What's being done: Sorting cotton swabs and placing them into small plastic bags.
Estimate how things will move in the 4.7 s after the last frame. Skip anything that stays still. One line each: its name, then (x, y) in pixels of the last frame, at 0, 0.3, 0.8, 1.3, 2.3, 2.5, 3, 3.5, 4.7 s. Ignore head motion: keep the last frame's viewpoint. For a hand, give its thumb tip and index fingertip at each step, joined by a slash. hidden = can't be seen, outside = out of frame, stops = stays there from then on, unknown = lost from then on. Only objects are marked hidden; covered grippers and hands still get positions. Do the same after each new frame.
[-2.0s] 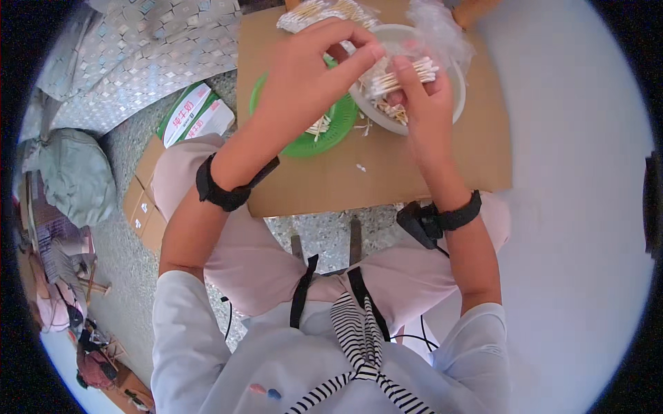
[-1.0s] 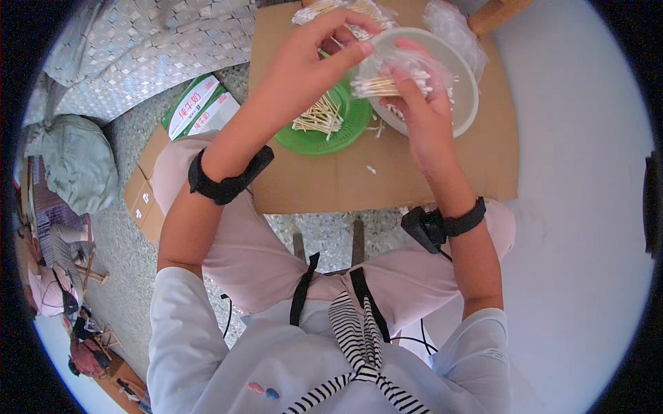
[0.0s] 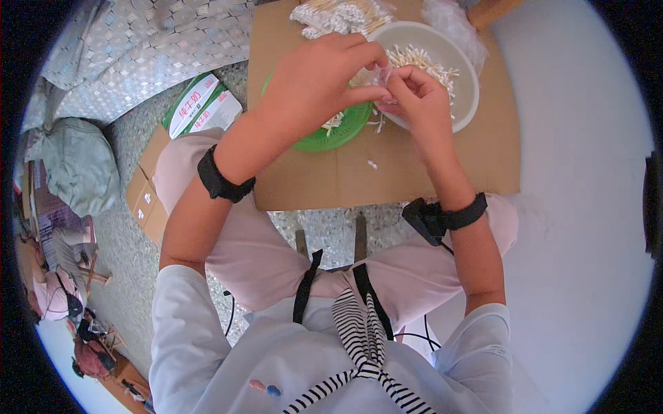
small clear plastic bag of cotton swabs: (373, 81) (368, 87) (356, 92) stops
wooden cotton swab: hidden hidden hidden hidden (399, 76) (387, 49) (378, 59) (402, 54) (404, 63)
left hand: (381, 91)/(377, 63) (374, 70)/(365, 59) (360, 79)/(353, 69) (346, 29)/(357, 35) (387, 89)/(382, 79) (372, 56)/(368, 50) (359, 59)/(364, 50) (375, 69)/(372, 60) (375, 71)/(372, 59)
right hand: (389, 76)/(381, 79) (405, 73)/(404, 74) (414, 94)/(432, 47) (422, 91)/(424, 70) (403, 62)/(401, 46) (404, 63)/(403, 51) (390, 73)/(386, 65) (416, 59)/(414, 46) (418, 66)/(414, 50)

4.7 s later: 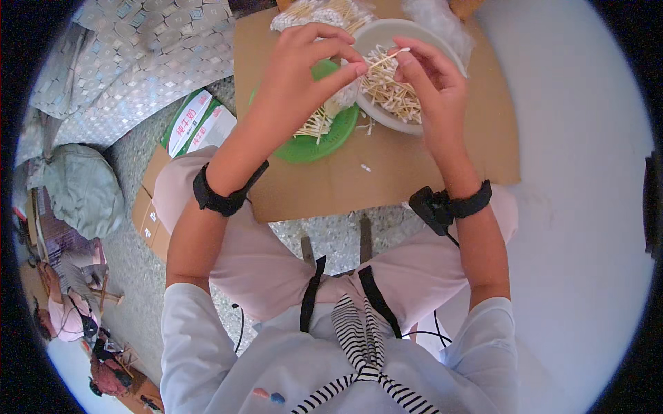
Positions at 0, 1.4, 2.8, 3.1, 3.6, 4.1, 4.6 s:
small clear plastic bag of cotton swabs: (342, 98) hidden (301, 97) (322, 87) (334, 86) (332, 97) (338, 108)
wooden cotton swab: (385, 59) (364, 66) (281, 78) (313, 71) (317, 66) (321, 71) (328, 69)
left hand: (356, 71)/(352, 59) (348, 79)/(349, 64) (288, 85)/(287, 85) (312, 78)/(310, 64) (317, 68)/(317, 58) (321, 72)/(318, 64) (333, 64)/(325, 56)
right hand: (400, 61)/(394, 44) (371, 60)/(371, 48) (313, 122)/(309, 76) (316, 104)/(318, 64) (329, 101)/(334, 53) (339, 105)/(345, 44) (344, 105)/(351, 51)

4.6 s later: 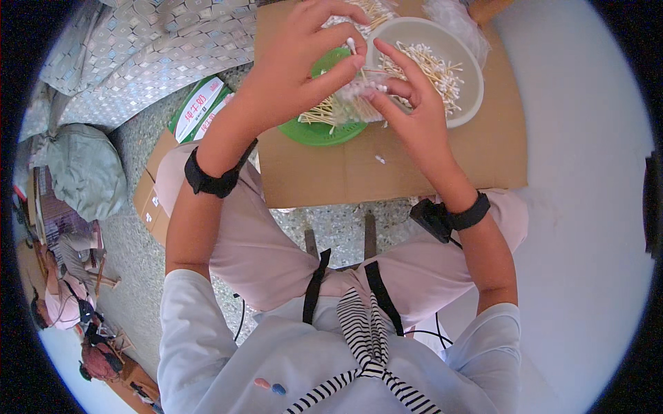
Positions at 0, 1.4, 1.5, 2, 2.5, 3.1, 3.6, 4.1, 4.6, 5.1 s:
small clear plastic bag of cotton swabs: (363, 100) (384, 119) (390, 112) (387, 120) stops
wooden cotton swab: hidden hidden hidden hidden hidden hidden (429, 57) (398, 42) (429, 51) (436, 52)
left hand: (364, 57)/(356, 49) (384, 77)/(387, 75) (388, 74)/(393, 74) (391, 86)/(388, 76) (391, 54)/(383, 15) (413, 64)/(413, 43) (412, 67)/(410, 62) (408, 46)/(387, 40) (414, 54)/(407, 40) (413, 53)/(405, 43)
right hand: (367, 99)/(378, 47) (380, 132)/(386, 104) (379, 136)/(383, 112) (422, 138)/(415, 139) (454, 78)/(452, 67) (453, 57)/(456, 54) (431, 60)/(423, 53) (414, 79)/(402, 79) (443, 63)/(438, 50) (454, 65)/(452, 50)

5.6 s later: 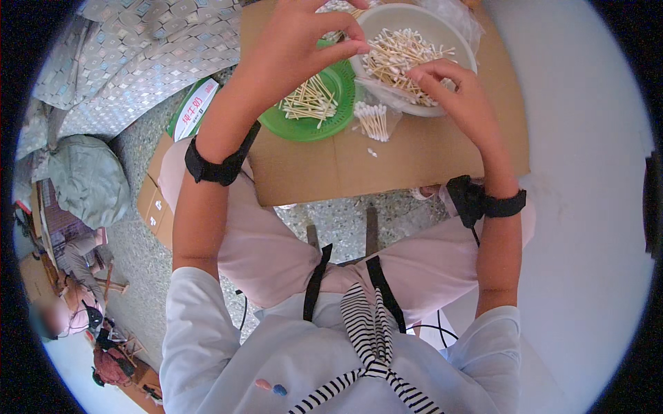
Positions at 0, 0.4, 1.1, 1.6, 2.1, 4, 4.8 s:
small clear plastic bag of cotton swabs: (374, 117) (377, 114) (380, 107) (381, 106) (386, 107) (404, 75) (373, 61)
wooden cotton swab: (371, 55) (373, 80) (378, 85) (382, 79) hidden hidden hidden
left hand: (364, 49)/(354, 39) (362, 67)/(353, 57) (378, 88)/(374, 72) (369, 79)/(370, 70) (361, 92)/(367, 79) (385, 48)/(383, 35) (374, 39)/(370, 5)
right hand: (414, 78)/(414, 74) (404, 90)/(405, 88) (398, 77)/(397, 76) (401, 73)/(399, 74) (401, 69)/(396, 70) (438, 64)/(384, 49) (368, 81)/(349, 61)

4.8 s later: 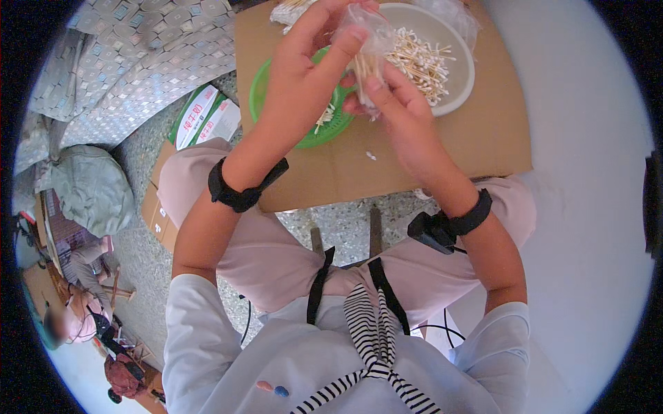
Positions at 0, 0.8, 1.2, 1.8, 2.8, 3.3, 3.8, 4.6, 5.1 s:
small clear plastic bag of cotton swabs: (366, 60) (375, 53) (379, 63) (357, 72) (370, 70) (398, 85) (426, 143) (388, 124) (382, 125)
left hand: (366, 38)/(362, 4) (339, 29)/(351, 18) (374, 42)/(381, 24) (319, 16)/(353, 24) (351, 19)/(381, 36) (387, 73)/(393, 56) (418, 110)/(420, 99) (396, 105)/(407, 87) (395, 107)/(423, 68)
right hand: (363, 81)/(344, 62) (404, 54)/(384, 28) (391, 63)/(387, 38) (372, 75)/(342, 71) (380, 82)/(357, 75) (394, 103)/(398, 85) (422, 151)/(423, 134) unknown

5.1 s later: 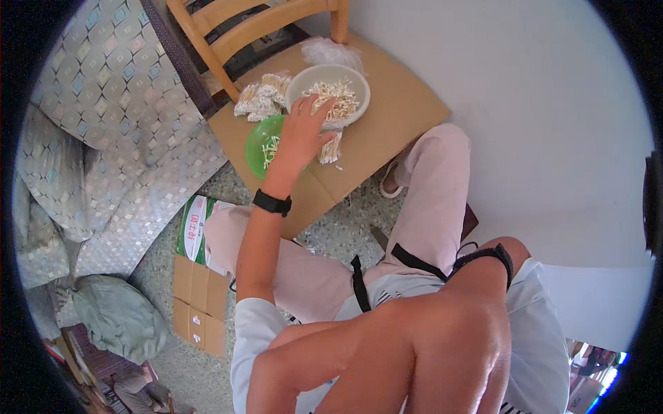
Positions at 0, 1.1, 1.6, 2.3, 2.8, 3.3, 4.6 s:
wooden cotton swab: hidden hidden hidden (324, 76) (314, 120) (348, 114) (348, 123)
left hand: (331, 136)/(332, 100) (317, 120)/(323, 113) (316, 110)/(314, 107) (313, 86)/(316, 86) (310, 108)/(312, 109) (332, 120)/(331, 123) (332, 127)/(327, 130)
right hand: outside/(385, 398) (429, 151)/(453, 129) (434, 146)/(441, 131) (328, 78)/(322, 73) (329, 92)/(325, 91) (352, 111)/(345, 110) (449, 77)/(462, 64)

